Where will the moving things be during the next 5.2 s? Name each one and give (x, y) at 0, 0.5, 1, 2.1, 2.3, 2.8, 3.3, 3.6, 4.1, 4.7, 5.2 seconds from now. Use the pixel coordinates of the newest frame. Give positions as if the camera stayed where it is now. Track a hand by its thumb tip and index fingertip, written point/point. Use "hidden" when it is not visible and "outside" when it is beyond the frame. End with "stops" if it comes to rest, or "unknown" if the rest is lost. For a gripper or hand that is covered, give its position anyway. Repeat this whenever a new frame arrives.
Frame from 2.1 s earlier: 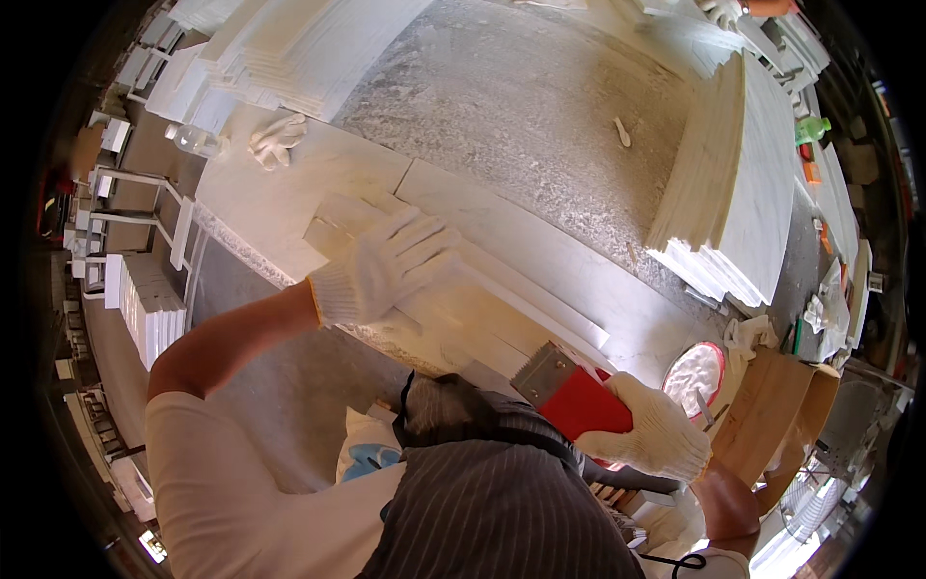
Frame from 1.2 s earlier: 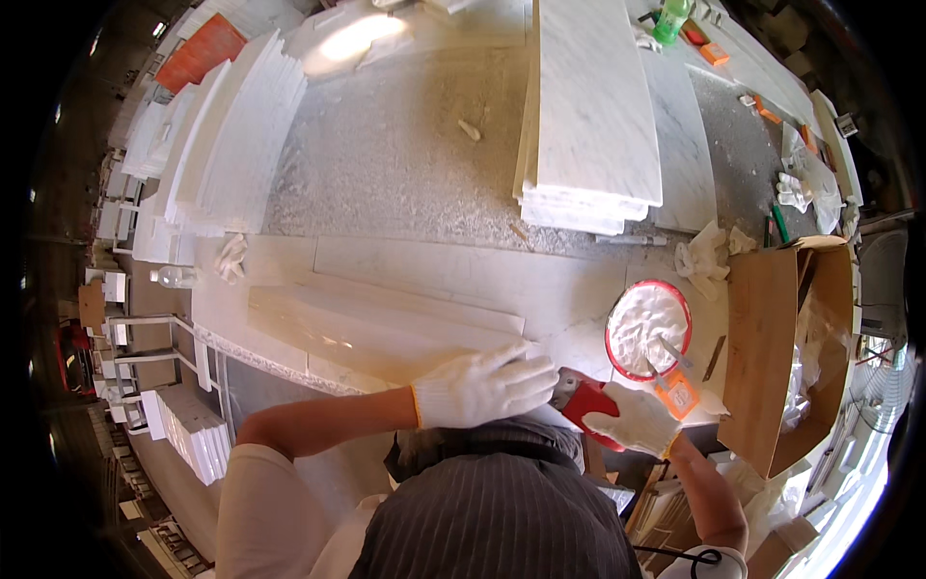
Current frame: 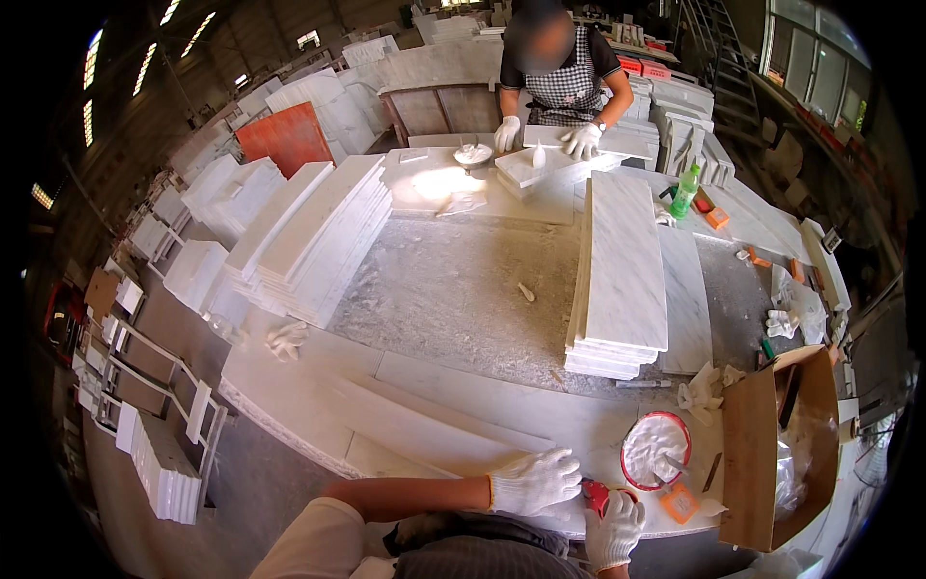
long white cardboard box of tiles: (441, 444) (431, 446) (428, 434) (431, 457) (437, 455) (442, 455) (434, 472) (425, 477) (432, 412) (432, 454) (417, 436)
left hand: (564, 513)/(573, 488) (387, 412)/(390, 384) (333, 372)/(350, 369) (356, 399)/(360, 412) (365, 405)/(365, 419) (377, 406)/(377, 417) (364, 401)/(367, 407) (352, 410)/(356, 415) (335, 396)/(338, 381) (320, 422)/(320, 400) (318, 419)/(314, 382)
right hand: (587, 511)/(609, 495) (560, 471)/(568, 451) (573, 468)/(573, 450) (558, 476)/(542, 483) (547, 471)/(536, 482) (534, 464)/(522, 484) (531, 474)/(519, 481) (522, 500)/(535, 482) (544, 457)/(559, 436) (571, 515)/(574, 497) (561, 474)/(564, 452)

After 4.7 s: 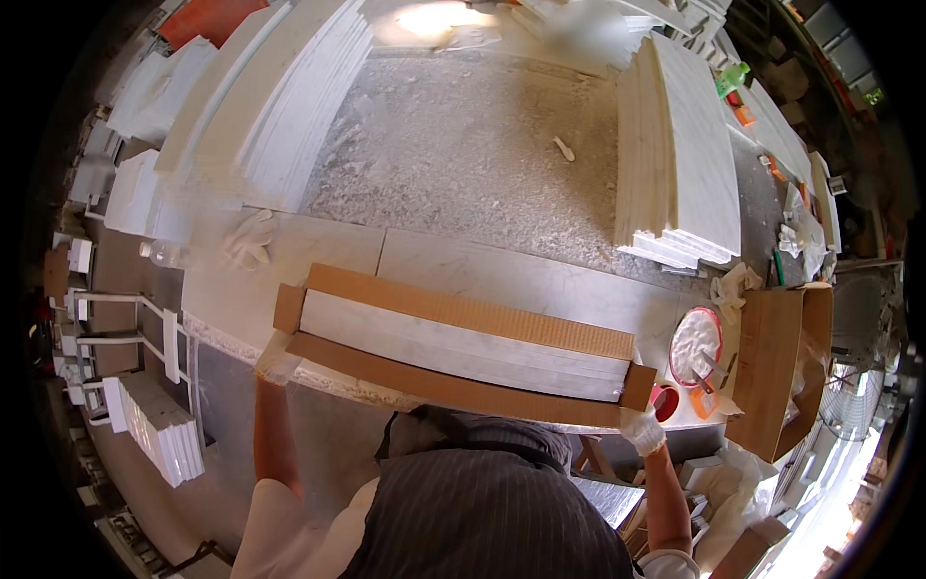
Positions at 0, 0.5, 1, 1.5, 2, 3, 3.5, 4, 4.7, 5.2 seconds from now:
long white cardboard box of tiles: (460, 355) (457, 345) (458, 352) (480, 356) (462, 355) (453, 357) (467, 358) (483, 360) (480, 356) (433, 349)
red tape dispenser: (663, 401) (663, 401) (663, 401) (663, 401) (663, 401) (663, 401) (663, 401) (648, 402) (671, 387) (495, 379)
left hand: (312, 337)/(306, 306) (320, 348)/(304, 297) (320, 343)/(318, 311) (377, 317)/(379, 289) (393, 312)/(384, 318) (323, 276)/(308, 264) (353, 281)/(340, 268) (374, 293)/(366, 294) (381, 291)/(371, 293) (379, 300)/(372, 291)
right hand: (608, 412)/(611, 392) (613, 374)/(610, 347) (602, 361)/(598, 352) (605, 377)/(599, 362) (502, 403)/(516, 334) (571, 406)/(593, 345) (566, 406)/(590, 348) (632, 424)/(669, 398) (656, 443)/(668, 377) (493, 428)/(494, 382)

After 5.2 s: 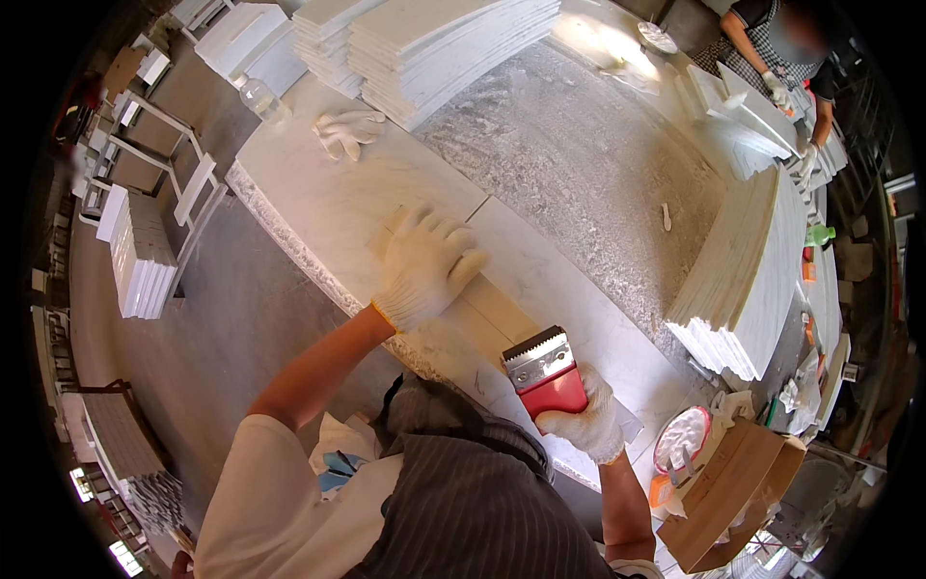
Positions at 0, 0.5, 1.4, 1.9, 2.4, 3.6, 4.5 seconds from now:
long white cardboard box of tiles: (499, 326) (461, 291) stops
red tape dispenser: (548, 379) (538, 387) (517, 345) (508, 333) (512, 334) (599, 428) (628, 467)
left hand: (478, 256)/(471, 244) (530, 342)/(527, 354) (344, 176)/(349, 193) (390, 222)/(393, 231) (384, 236)/(391, 236) (461, 346)/(507, 276) (608, 451)/(624, 440)
right hand: (528, 423)/(541, 382) (528, 434)/(527, 400) (523, 394)/(537, 364) (515, 374)/(533, 351) (514, 369)/(537, 349) (609, 458)/(621, 432) (635, 481)/(640, 470)

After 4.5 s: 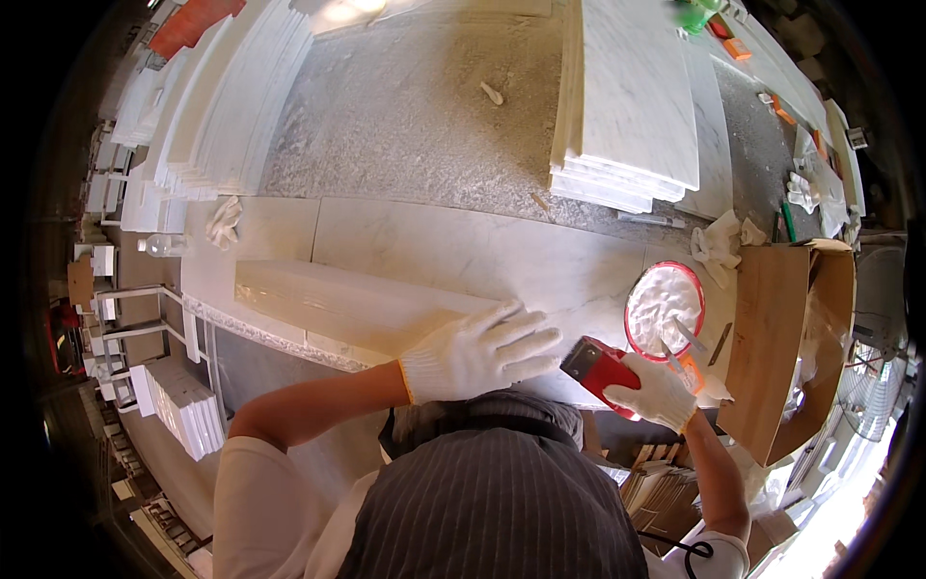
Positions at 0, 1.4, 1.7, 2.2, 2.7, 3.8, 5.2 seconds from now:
long white cardboard box of tiles: (398, 318) (414, 292) (410, 285) (429, 270) (423, 277) (415, 329) (366, 344)
red tape dispenser: (603, 375) (574, 360) (593, 371) (593, 371) (593, 371) (593, 371) hidden
left hand: (522, 375)/(537, 354) (293, 254)/(270, 228) (261, 245)/(255, 236) (267, 240)/(288, 228) (265, 248)/(291, 239) (286, 316)/(291, 298) (273, 371)/(296, 369)
right hand: (609, 392)/(622, 373) (575, 339)/(584, 308) (573, 291)/(549, 270) (596, 305)/(578, 279) (582, 323)/(563, 309) (511, 334)/(504, 318) (297, 295)/(309, 298)

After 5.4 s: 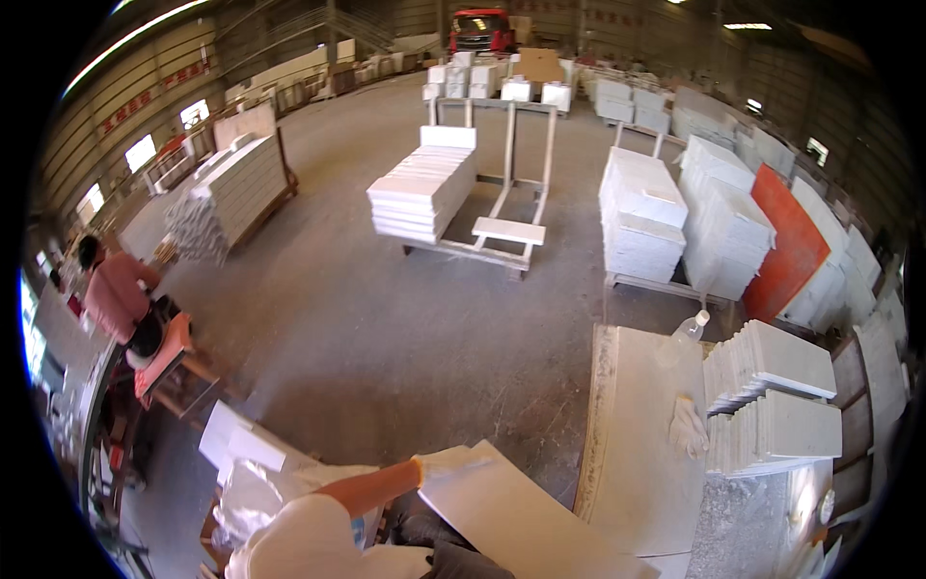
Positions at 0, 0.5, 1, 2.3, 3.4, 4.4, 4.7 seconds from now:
long white cardboard box of tiles: (528, 528) (434, 364) (405, 220) (313, 143) (355, 119) (417, 119) (431, 125)
left hand: (481, 472)/(478, 471) (384, 357)/(396, 373) (352, 280)/(361, 296) (289, 183)/(295, 193) (344, 138)/(345, 145) (401, 134)/(401, 143) (406, 141)/(409, 147)
right hand: (624, 531)/(608, 527) (577, 396)/(565, 401) (514, 263)/(508, 274) (379, 163)/(381, 171) (391, 144)/(391, 153) (441, 140)/(436, 148) (458, 148)/(455, 155)

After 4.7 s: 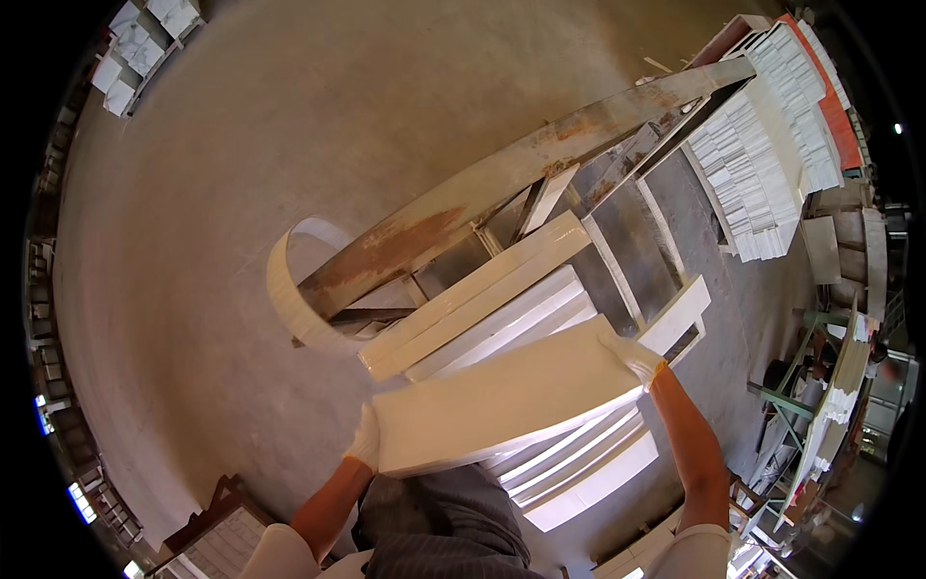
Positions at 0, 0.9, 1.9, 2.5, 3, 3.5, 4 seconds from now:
long white cardboard box of tiles: (506, 398) (511, 332) (508, 336) (526, 324) stops
left hand: (369, 398)/(401, 399) (411, 381)/(420, 376) (396, 367)/(410, 368) (369, 424)/(372, 425) (464, 404)/(456, 402) (475, 478)/(467, 471) (516, 532)/(509, 527)
right hand: (605, 338)/(597, 347) (603, 281)/(601, 284) (562, 440)/(558, 428) (526, 532)/(525, 520) (471, 563)/(472, 562) (409, 542)/(403, 534) outside/(466, 578)

